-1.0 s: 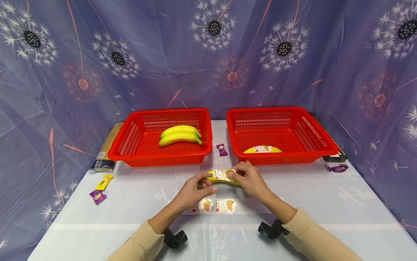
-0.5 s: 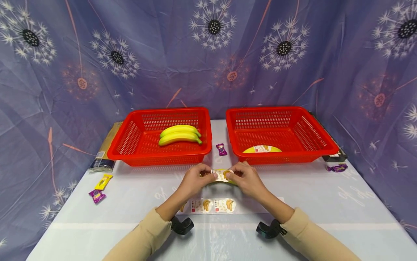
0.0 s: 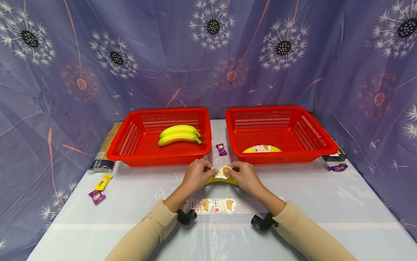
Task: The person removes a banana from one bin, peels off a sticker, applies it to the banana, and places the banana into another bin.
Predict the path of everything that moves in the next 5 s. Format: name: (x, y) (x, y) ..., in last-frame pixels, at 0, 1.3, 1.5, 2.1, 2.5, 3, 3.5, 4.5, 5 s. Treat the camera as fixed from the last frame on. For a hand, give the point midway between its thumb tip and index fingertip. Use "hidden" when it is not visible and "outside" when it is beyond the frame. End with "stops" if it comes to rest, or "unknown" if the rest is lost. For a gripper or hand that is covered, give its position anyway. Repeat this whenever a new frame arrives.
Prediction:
left hand: (214, 174) (213, 174) (212, 174) (216, 175) (214, 176) (211, 178) (211, 178) (206, 181) (206, 181)
right hand: (226, 173) (229, 173) (228, 173) (222, 175) (225, 176) (221, 175) (225, 177) (235, 177) (274, 163)

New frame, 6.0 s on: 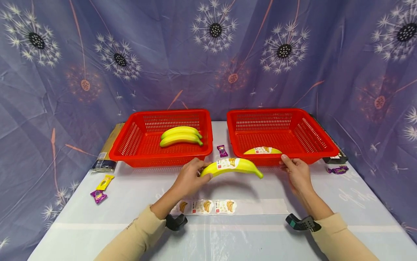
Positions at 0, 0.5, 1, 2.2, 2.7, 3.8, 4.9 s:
yellow banana: (231, 165) (256, 134) (273, 137) (262, 149) stops
white banana sticker: (228, 163) (251, 132) (271, 135) (262, 147) stops
left hand: (212, 171) (237, 140) (257, 141) (257, 146) (220, 136) (166, 133) (167, 138)
right hand: (284, 158) (284, 159) (284, 159) (284, 160) (263, 165) (204, 144) (204, 145)

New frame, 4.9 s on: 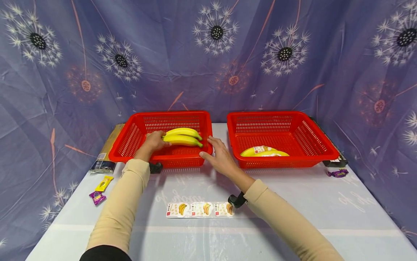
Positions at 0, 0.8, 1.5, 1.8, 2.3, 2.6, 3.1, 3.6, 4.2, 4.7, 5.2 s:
yellow banana: (182, 140) (173, 126) (184, 169) (200, 183) (219, 181) (221, 182) stops
left hand: (167, 139) (155, 130) (166, 177) (183, 189) (207, 184) (208, 185) (203, 182) (206, 199) (210, 212) stops
right hand: (204, 147) (204, 147) (205, 146) (204, 147) (204, 147) (205, 147) (211, 153) (227, 189) (228, 210) (228, 211) (229, 214)

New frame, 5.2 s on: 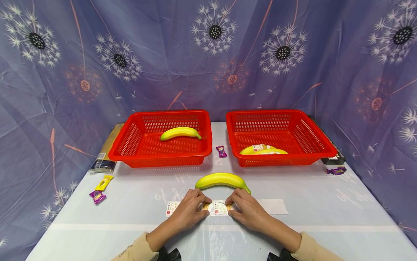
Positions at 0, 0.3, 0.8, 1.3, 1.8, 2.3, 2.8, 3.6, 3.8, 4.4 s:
white banana sticker: (223, 208) (224, 208) (224, 208) (227, 195) (225, 179) (224, 178) stops
left hand: (210, 210) (210, 210) (209, 210) (209, 211) (210, 209) (213, 177) (217, 178) (215, 177) (215, 176) (218, 179)
right hand: (229, 212) (229, 208) (229, 210) (232, 197) (229, 181) (227, 178) (227, 175) (227, 174) (228, 172) (226, 179)

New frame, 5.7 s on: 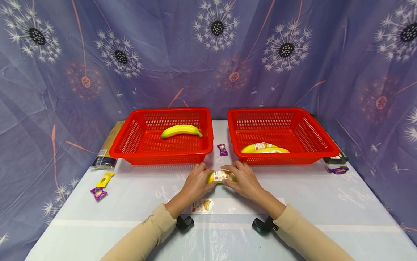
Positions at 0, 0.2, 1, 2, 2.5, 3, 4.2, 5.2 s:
yellow banana: (222, 177) (222, 177) (224, 177) (222, 179) (225, 179) (225, 180) (272, 133) (270, 145)
white banana sticker: (222, 175) (222, 175) (224, 176) (223, 177) (224, 177) (224, 178) (267, 130) (269, 143)
left hand: (214, 179) (214, 179) (218, 177) (208, 182) (207, 182) (207, 183) (252, 139) (255, 145)
right hand: (223, 178) (224, 178) (228, 179) (232, 180) (271, 165) (288, 157) stops

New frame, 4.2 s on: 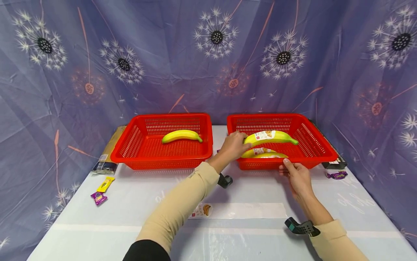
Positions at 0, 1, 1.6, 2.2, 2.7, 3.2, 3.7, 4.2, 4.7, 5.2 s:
yellow banana: (270, 137) (268, 149) stops
white banana sticker: (265, 135) (268, 147) stops
left hand: (251, 143) (254, 149) (251, 144) (206, 135) (174, 126) (170, 122) (169, 123) (175, 140) (172, 132) (170, 134)
right hand: (286, 163) (286, 162) (283, 165) (246, 168) (212, 154) (205, 147) (205, 154) (206, 156) (206, 154) (205, 150)

